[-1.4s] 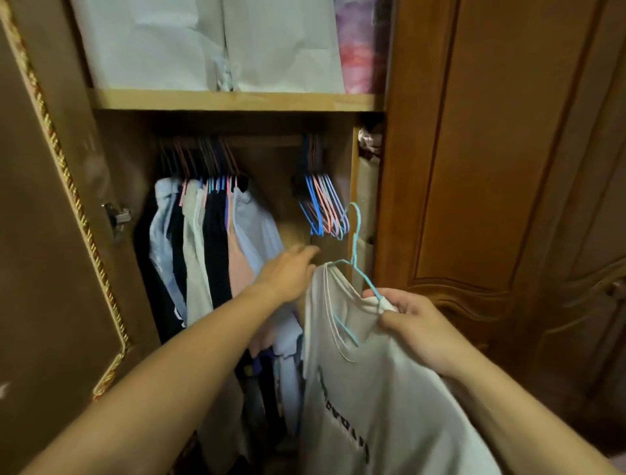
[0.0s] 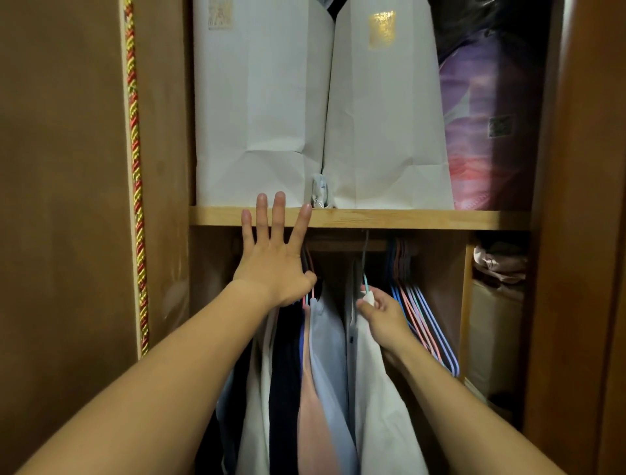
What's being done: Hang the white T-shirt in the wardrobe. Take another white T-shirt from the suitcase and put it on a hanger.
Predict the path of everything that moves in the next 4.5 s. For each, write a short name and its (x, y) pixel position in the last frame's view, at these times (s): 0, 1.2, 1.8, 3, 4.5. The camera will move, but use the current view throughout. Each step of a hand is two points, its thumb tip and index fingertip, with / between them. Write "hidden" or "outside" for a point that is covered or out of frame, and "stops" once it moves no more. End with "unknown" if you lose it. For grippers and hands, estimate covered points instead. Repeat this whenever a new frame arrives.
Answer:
white T-shirt with black lettering: (381, 406) (341, 415) (341, 415) hidden hidden
pale turquoise hanger: (365, 279) (317, 300) hidden hidden hidden
left hand: (315, 270)/(301, 200) (319, 269)/(302, 200) (320, 269)/(302, 200) outside unknown
right hand: (356, 304)/(355, 292) (372, 360)/(376, 340) (416, 352)/(418, 341) unknown

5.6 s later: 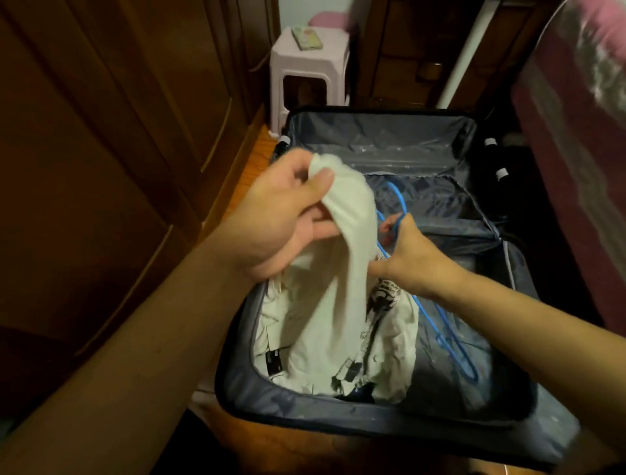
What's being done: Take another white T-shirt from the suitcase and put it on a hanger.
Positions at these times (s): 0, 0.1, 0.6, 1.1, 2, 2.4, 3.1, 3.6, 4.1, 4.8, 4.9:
blue hanger: (411, 274) (419, 269) (406, 262) (496, 243) (472, 272) (468, 288) (448, 202) (496, 211) (471, 223) (438, 213) (418, 234)
white T-shirt with small black chest logo: (333, 274) (341, 248) (314, 306) (318, 302) (359, 327) (348, 350) (359, 288) (368, 310) (364, 317) (370, 320) (369, 320)
white T-shirt with black line-art print: (386, 328) (399, 338) (402, 324) (431, 325) (499, 350) stops
left hand: (330, 176)/(336, 174) (314, 131)/(326, 125) (288, 268)/(261, 237) (253, 277)/(260, 273) (393, 343)/(391, 307) (351, 324)/(350, 273) (335, 226)/(333, 225) (312, 229)/(330, 235) (294, 247)/(308, 206) (321, 233)/(329, 195) (308, 236)/(316, 210)
right hand: (360, 263)/(381, 235) (375, 274)/(395, 245) (402, 306)/(407, 280) (475, 304)/(475, 268) (462, 249)/(456, 261) (447, 267)/(442, 278) (444, 200)/(441, 216) (493, 194)/(495, 177) (470, 190)/(478, 202) (430, 190)/(432, 190) (404, 215)/(410, 214)

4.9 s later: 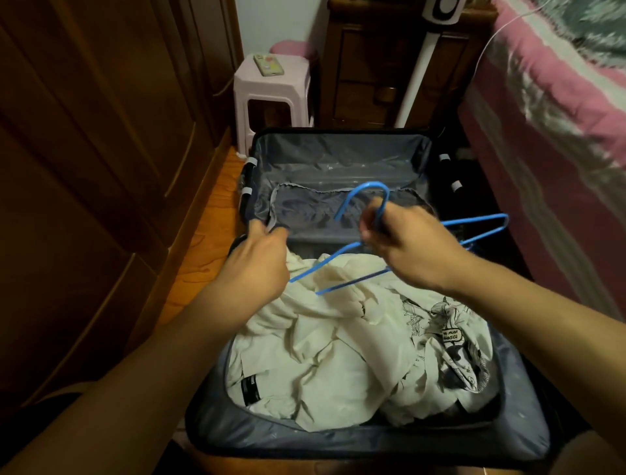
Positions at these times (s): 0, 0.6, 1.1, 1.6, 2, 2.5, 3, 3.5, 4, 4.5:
blue hanger: (377, 250) (360, 238) (354, 243) (272, 381) (270, 389) (239, 246) (244, 229) (278, 263) (322, 173) outside
white T-shirt with small black chest logo: (337, 338) (334, 338) (322, 332) (320, 336) (301, 351) (300, 322) (311, 316) (326, 322) (324, 310) outside
left hand: (274, 257)/(281, 231) (321, 224)/(311, 240) (314, 220)/(316, 204) (255, 372)/(265, 366) (253, 384)/(265, 376) (222, 255)/(225, 260) (224, 238)/(224, 241) (263, 267)/(263, 266) (303, 168)/(308, 156) outside
right hand: (363, 232)/(368, 231) (361, 220)/(363, 222) (352, 220)/(342, 187) (398, 297)/(381, 315) (326, 337)/(289, 331) (405, 246)/(382, 247) (413, 241)/(409, 246) (405, 217)/(392, 221) (371, 178)/(392, 185) outside

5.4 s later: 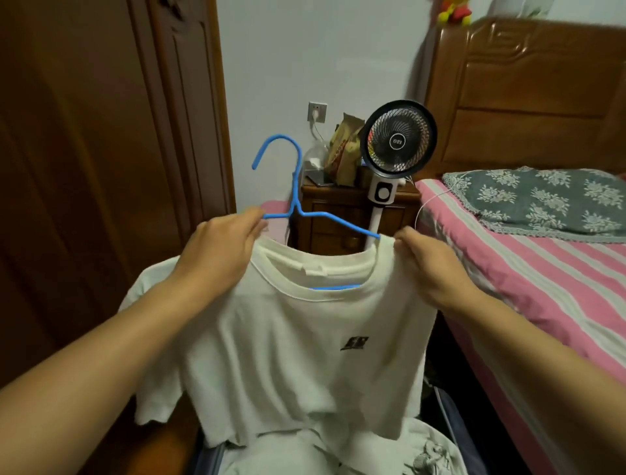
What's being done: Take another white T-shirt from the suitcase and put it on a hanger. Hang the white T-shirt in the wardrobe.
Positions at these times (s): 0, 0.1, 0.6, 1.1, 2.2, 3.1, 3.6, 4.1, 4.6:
blue hanger: (296, 220) (319, 192) outside (406, 59) outside hidden hidden hidden hidden
white T-shirt with small black chest logo: (298, 348) (297, 334) (345, 226) (367, 266) outside hidden hidden hidden hidden
left hand: (268, 220)/(261, 222) (284, 190)/(273, 193) outside (221, 193)/(226, 183) outside unknown
right hand: (395, 244)/(396, 250) (385, 211)/(384, 213) outside (441, 40)/(450, 60) outside unknown

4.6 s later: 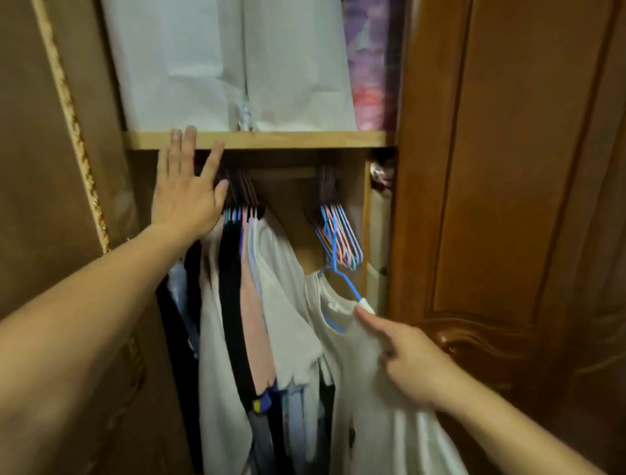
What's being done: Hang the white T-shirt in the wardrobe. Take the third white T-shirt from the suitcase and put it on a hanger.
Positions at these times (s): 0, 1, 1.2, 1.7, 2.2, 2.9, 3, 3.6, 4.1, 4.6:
blue hanger: (335, 276) (289, 203) (247, 205) (251, 204) (251, 204) hidden hidden hidden hidden hidden
white T-shirt with small black chest logo: (377, 402) (311, 301) (283, 310) (292, 315) (292, 315) (292, 315) (292, 315) hidden hidden hidden
blue hanger: hidden hidden hidden hidden (337, 213) (352, 330) (392, 389) outside outside outside
left hand: (222, 183)/(213, 142) (227, 131)/(211, 96) (227, 131)/(212, 96) (228, 131)/(212, 99) (228, 131)/(210, 98) (309, 280)/(296, 247) (345, 378)/(333, 346) outside outside outside
right hand: (390, 357)/(351, 305) (298, 254)/(301, 224) (257, 252)/(257, 218) (340, 255)/(339, 237) (334, 232)/(333, 225) (404, 398)/(399, 396) outside unknown

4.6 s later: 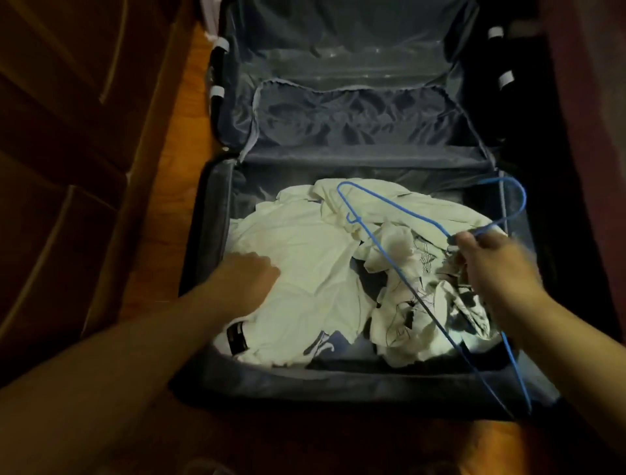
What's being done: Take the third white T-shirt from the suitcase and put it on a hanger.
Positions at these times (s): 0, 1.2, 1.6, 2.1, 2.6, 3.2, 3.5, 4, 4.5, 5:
white T-shirt with black line-art print: (425, 299) (425, 299) (425, 299) (425, 299) (425, 299) (425, 299) (425, 299) (425, 299) (376, 303) (368, 296)
blue hanger: (445, 260) (567, 77) (470, 230) (486, 240) (485, 225) (571, 241) (577, 251) outside outside (595, 250)
plain cream-white T-shirt: (293, 264) (426, 107) (425, 249) (425, 249) (425, 249) (397, 209) (409, 217) (392, 208) (396, 216) (396, 216)
white T-shirt with blue print: (293, 338) (293, 338) (300, 324) (299, 325) (284, 282) (298, 291) (294, 311) (284, 351) stops
left hand: (257, 282)/(265, 280) outside (276, 332)/(263, 303) (260, 306)/(258, 306) (238, 84)/(253, 92) (382, 241)/(394, 236) unknown
right hand: (465, 233)/(452, 241) (529, 68)/(558, 71) (448, 218)/(440, 221) (476, 216)/(464, 226) (476, 210)/(459, 214) (574, 210)/(544, 217) (583, 218)/(554, 231) outside/(614, 237) outside/(601, 208) (598, 214)/(568, 224)

